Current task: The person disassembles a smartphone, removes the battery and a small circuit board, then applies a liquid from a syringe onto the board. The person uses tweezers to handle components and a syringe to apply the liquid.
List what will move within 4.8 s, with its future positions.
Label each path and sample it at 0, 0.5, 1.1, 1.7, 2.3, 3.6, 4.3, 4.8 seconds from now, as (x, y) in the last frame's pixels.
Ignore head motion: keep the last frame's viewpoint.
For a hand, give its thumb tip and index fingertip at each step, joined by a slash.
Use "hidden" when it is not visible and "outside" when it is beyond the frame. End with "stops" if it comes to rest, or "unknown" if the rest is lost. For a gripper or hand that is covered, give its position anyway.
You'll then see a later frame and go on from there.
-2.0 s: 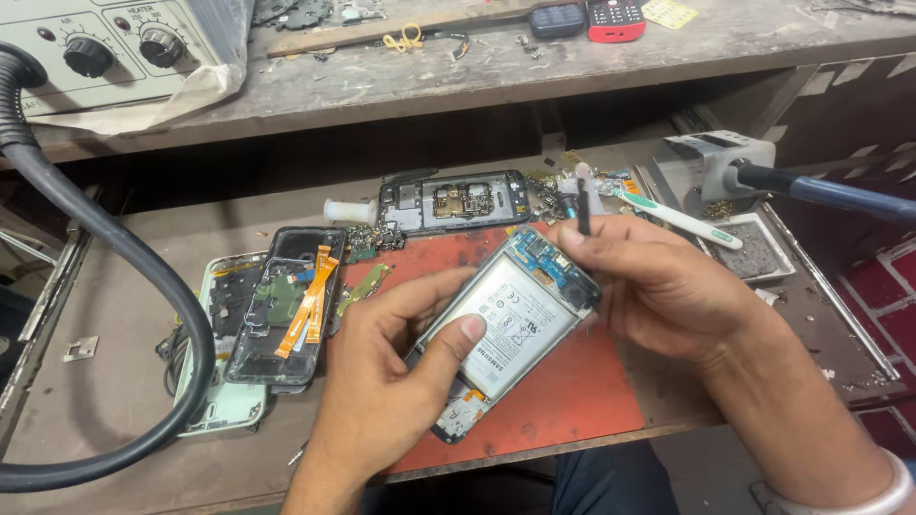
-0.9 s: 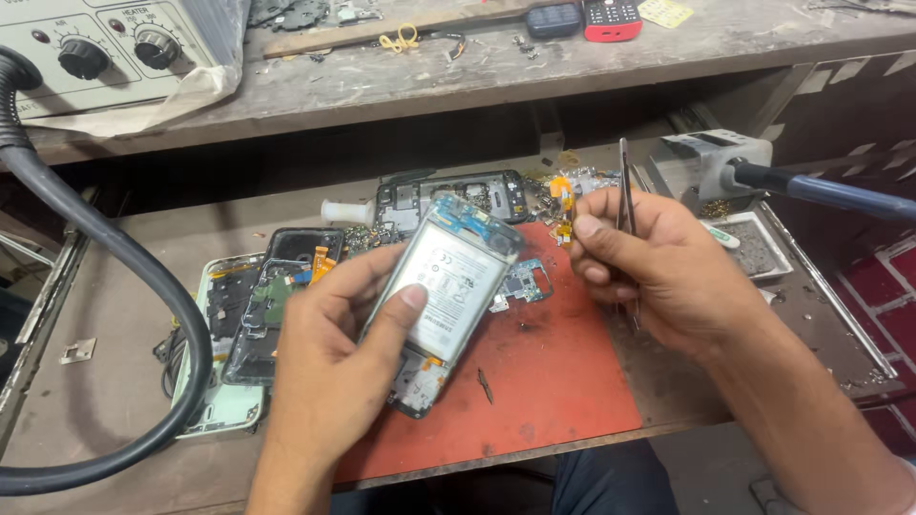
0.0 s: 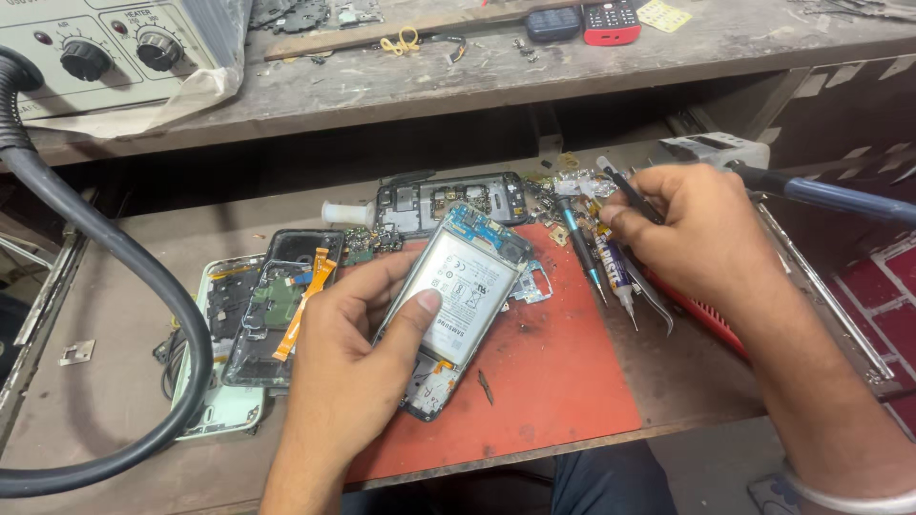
opened smartphone with white battery: (458, 305) (467, 306) (488, 299) (492, 300) (457, 290) (282, 291) (274, 306) (274, 306)
straight metal tweezers: (641, 205) (665, 194) (627, 241) (620, 244) (604, 237) (617, 238) (602, 291) (554, 336)
left hand: (432, 296)/(435, 254) (443, 299)/(449, 262) (456, 301)/(463, 256) (461, 300)/(459, 262) (485, 335)/(411, 251) (326, 318)/(244, 300) (458, 304)/(467, 262) (494, 293)/(479, 263)
right hand: (613, 213)/(620, 209) (614, 183)/(617, 181) (560, 239)/(546, 246) (560, 246)/(545, 245) (550, 234)/(527, 233) (565, 226)/(543, 223) (562, 315)/(562, 304) (561, 347)/(563, 335)

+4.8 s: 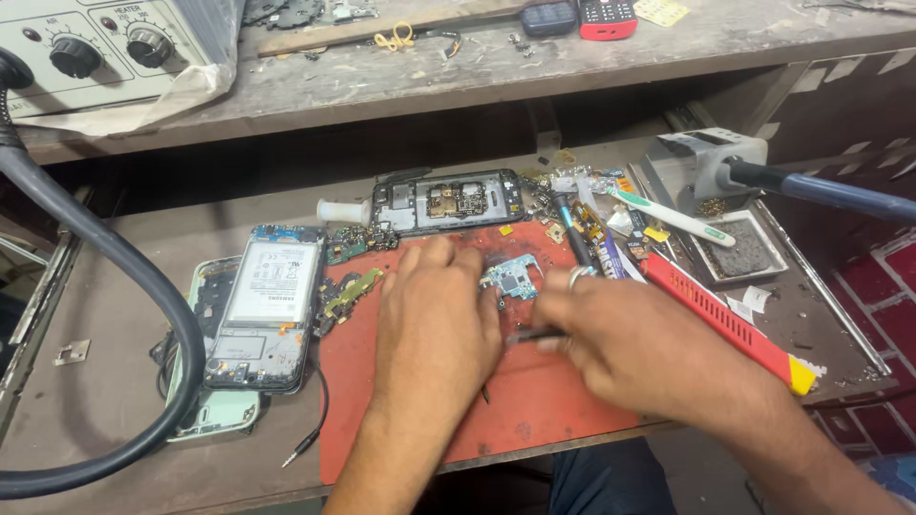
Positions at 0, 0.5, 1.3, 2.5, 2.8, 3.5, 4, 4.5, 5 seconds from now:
straight metal tweezers: (551, 333) (622, 207) (564, 261) (543, 293) (538, 296) (542, 301) (595, 276) (599, 290) (602, 306)
small blue circuit board: (511, 278) (456, 272) (495, 276) (486, 305) (487, 304) (486, 288) stops
left hand: (491, 290)/(475, 261) (442, 279)/(439, 257) (484, 296)/(473, 246) (453, 318)/(460, 275) (445, 324)/(452, 280) (452, 318)/(448, 272) (452, 327)/(435, 263) (441, 321)/(440, 257) (545, 357)/(548, 345)
right hand: (558, 344)/(560, 333) (622, 209)/(631, 205) (524, 276)/(509, 257) (514, 313)/(513, 276) (511, 318)/(505, 268) (526, 311)/(509, 251) (584, 276)/(558, 246) (605, 232)/(600, 222) (545, 349)/(536, 272)

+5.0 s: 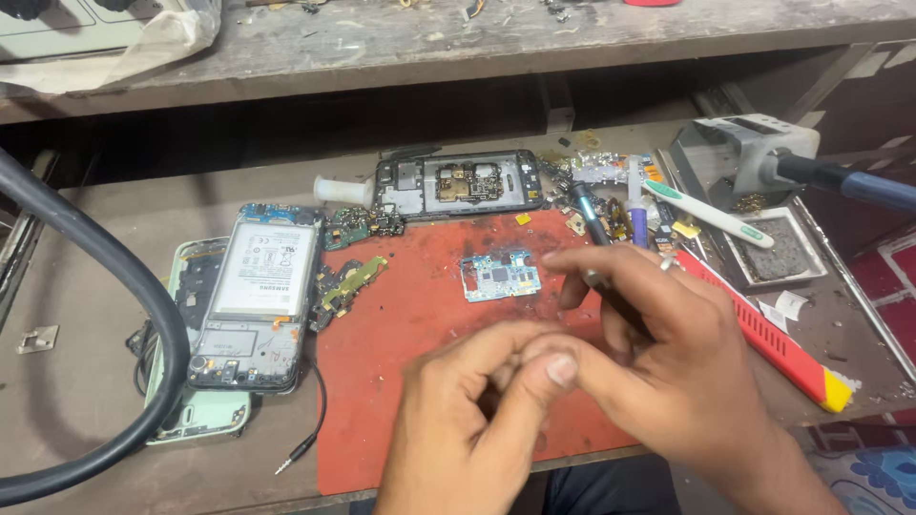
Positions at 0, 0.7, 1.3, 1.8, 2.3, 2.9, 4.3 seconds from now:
straight metal tweezers: (623, 305) (614, 280) (726, 242) (476, 226) (437, 204) (385, 215) (471, 267)
flux paste syringe with purple label: (637, 215) (637, 215) (637, 215) (629, 233) (667, 186) (753, 118) (623, 228)
left hand: (558, 356)/(559, 342) (525, 318)/(539, 309) (517, 326)/(515, 286) (460, 262)/(463, 235) (417, 249)/(429, 226) (404, 242)/(412, 227) (474, 303)/(472, 248)
right hand: (557, 347)/(552, 265) (634, 273)/(617, 253) (683, 252)/(696, 231) (620, 229)/(645, 187) (655, 196)/(664, 175) (741, 137)/(856, 28) (588, 258)/(703, 174)

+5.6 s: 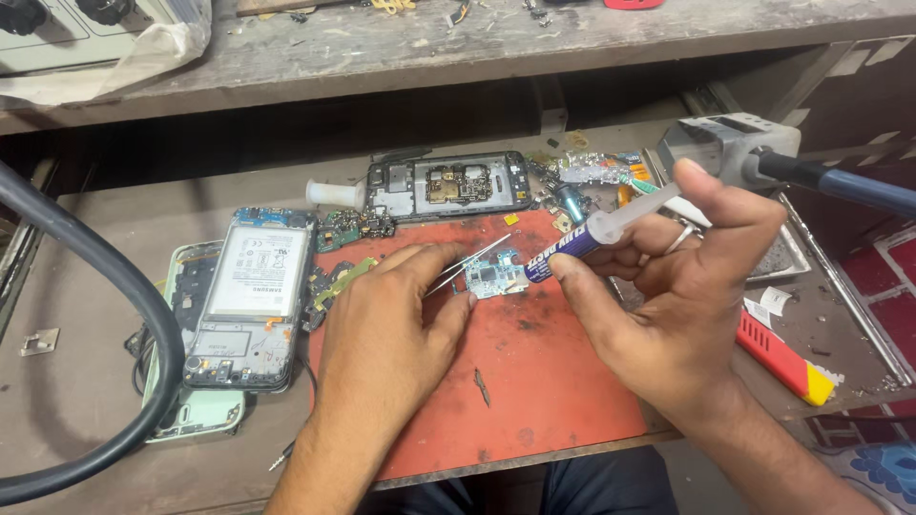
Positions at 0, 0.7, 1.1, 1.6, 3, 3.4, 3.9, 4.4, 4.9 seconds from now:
flux paste syringe with purple label: (594, 233) (603, 233) (603, 232) (605, 233) (609, 232) (611, 229) (567, 242) (564, 244) (574, 242)
right hand: (564, 263)/(673, 189) (577, 264)/(684, 186) (576, 261)/(679, 188) (577, 260)/(688, 186) (579, 260)/(690, 183) (578, 262)/(694, 184) (542, 272)/(642, 207) (540, 275)/(637, 203) (552, 275)/(656, 202)

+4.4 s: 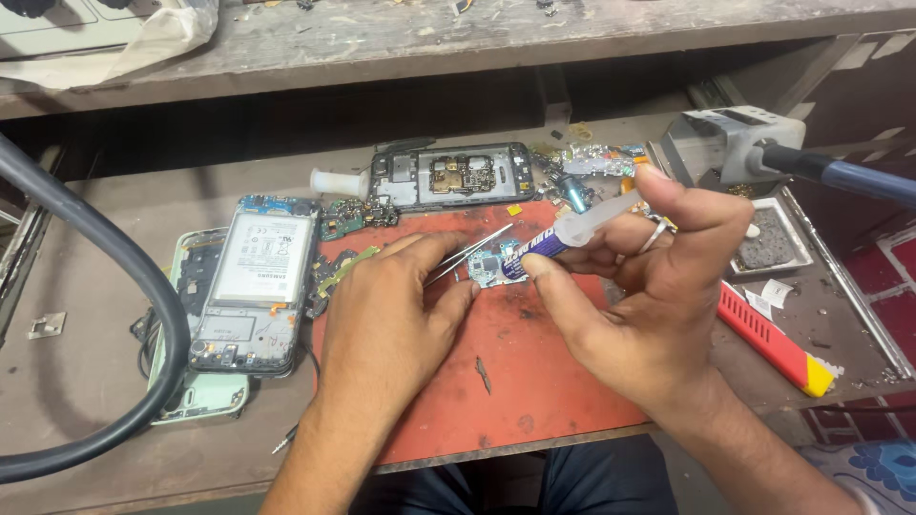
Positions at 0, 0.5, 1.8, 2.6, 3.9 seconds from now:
flux paste syringe with purple label: (567, 235) (576, 233) (574, 233) (586, 233) (597, 207)
right hand: (543, 266)/(641, 193) (554, 266)/(659, 193) (551, 269)/(653, 195) (557, 261)/(666, 188) (569, 234)/(672, 158)

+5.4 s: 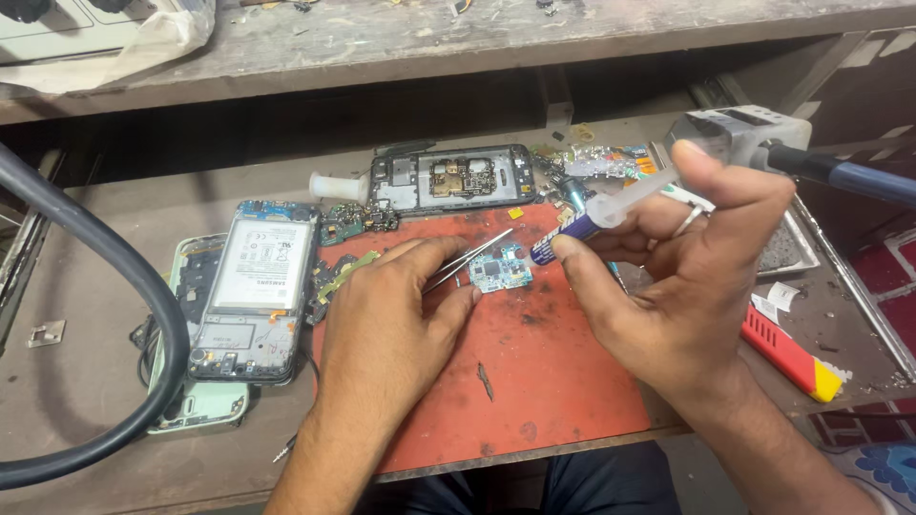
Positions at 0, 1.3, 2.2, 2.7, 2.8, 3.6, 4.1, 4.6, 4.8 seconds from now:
right hand: (570, 239)/(671, 163) (580, 237)/(688, 160) (577, 239)/(681, 161) (582, 234)/(691, 161) (581, 231)/(686, 157) (561, 244)/(661, 169) (558, 245)/(658, 171) (562, 249)/(664, 170) (568, 250)/(672, 175)

